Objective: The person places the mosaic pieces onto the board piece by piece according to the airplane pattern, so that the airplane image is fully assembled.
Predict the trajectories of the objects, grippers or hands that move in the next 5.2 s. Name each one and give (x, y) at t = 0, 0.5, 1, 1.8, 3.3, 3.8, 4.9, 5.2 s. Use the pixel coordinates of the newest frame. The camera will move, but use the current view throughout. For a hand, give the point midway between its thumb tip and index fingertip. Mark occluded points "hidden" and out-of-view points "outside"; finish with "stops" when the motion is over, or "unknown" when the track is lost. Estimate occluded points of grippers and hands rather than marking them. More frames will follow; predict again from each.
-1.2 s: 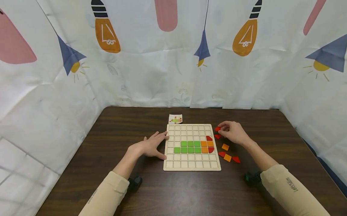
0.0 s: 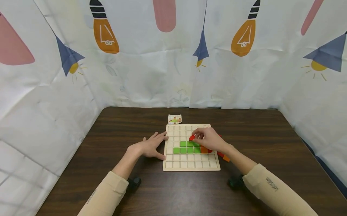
red quarter-circle tile: (192, 138) (182, 141) (177, 143) stops
right hand: (188, 139) (178, 143) (172, 145) (173, 145) (214, 136) (214, 139) (215, 138) (212, 136)

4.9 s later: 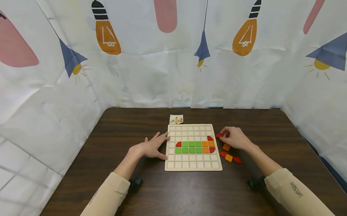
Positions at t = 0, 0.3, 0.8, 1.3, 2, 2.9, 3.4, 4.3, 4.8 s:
red quarter-circle tile: (220, 136) (216, 134) (208, 136) (197, 138) (184, 142) (175, 148) (172, 150) stops
right hand: (217, 138) (213, 136) (204, 138) (193, 140) (180, 145) (170, 150) (167, 152) (182, 148) (196, 144)

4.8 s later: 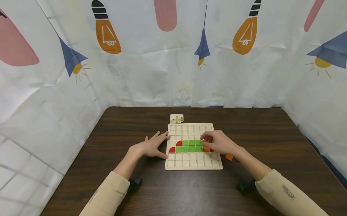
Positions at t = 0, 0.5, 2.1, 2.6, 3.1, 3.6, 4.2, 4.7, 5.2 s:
orange square tile: hidden hidden (226, 143) (223, 140) (214, 137) (205, 137) (196, 137) (193, 136) (191, 137)
right hand: (197, 143) (211, 142) (224, 147) (220, 142) (212, 139) (202, 138) (192, 138) (188, 137) (187, 138)

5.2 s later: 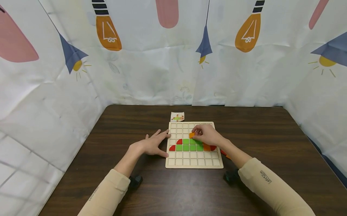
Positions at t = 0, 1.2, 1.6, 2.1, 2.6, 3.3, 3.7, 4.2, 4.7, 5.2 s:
red quarter-circle tile: (223, 152) (223, 152) (223, 152) (223, 152) (224, 148) (224, 144) (224, 144) (224, 141) (218, 137) (211, 135)
right hand: (188, 137) (200, 137) (209, 141) (219, 148) (221, 146) (222, 146) (222, 146) (221, 143) (215, 139) (208, 137)

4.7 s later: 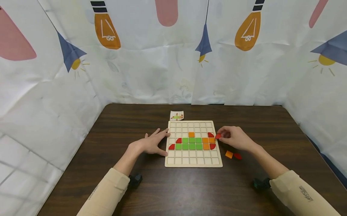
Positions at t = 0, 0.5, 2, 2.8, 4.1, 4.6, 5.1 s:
red quarter-circle tile: (218, 136) (211, 134) (194, 128) stops
right hand: (214, 138) (207, 136) (189, 129) (187, 130) (195, 134) (206, 141) (214, 146)

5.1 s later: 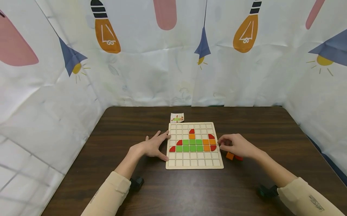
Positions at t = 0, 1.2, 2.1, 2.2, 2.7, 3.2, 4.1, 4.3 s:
orange square tile: (230, 156) (230, 152) (227, 148) (226, 147) (222, 146) (214, 147) (201, 150) (199, 151)
right hand: (215, 147) (224, 155) (225, 151) (224, 150) (219, 149) (211, 150) (198, 153) (196, 154)

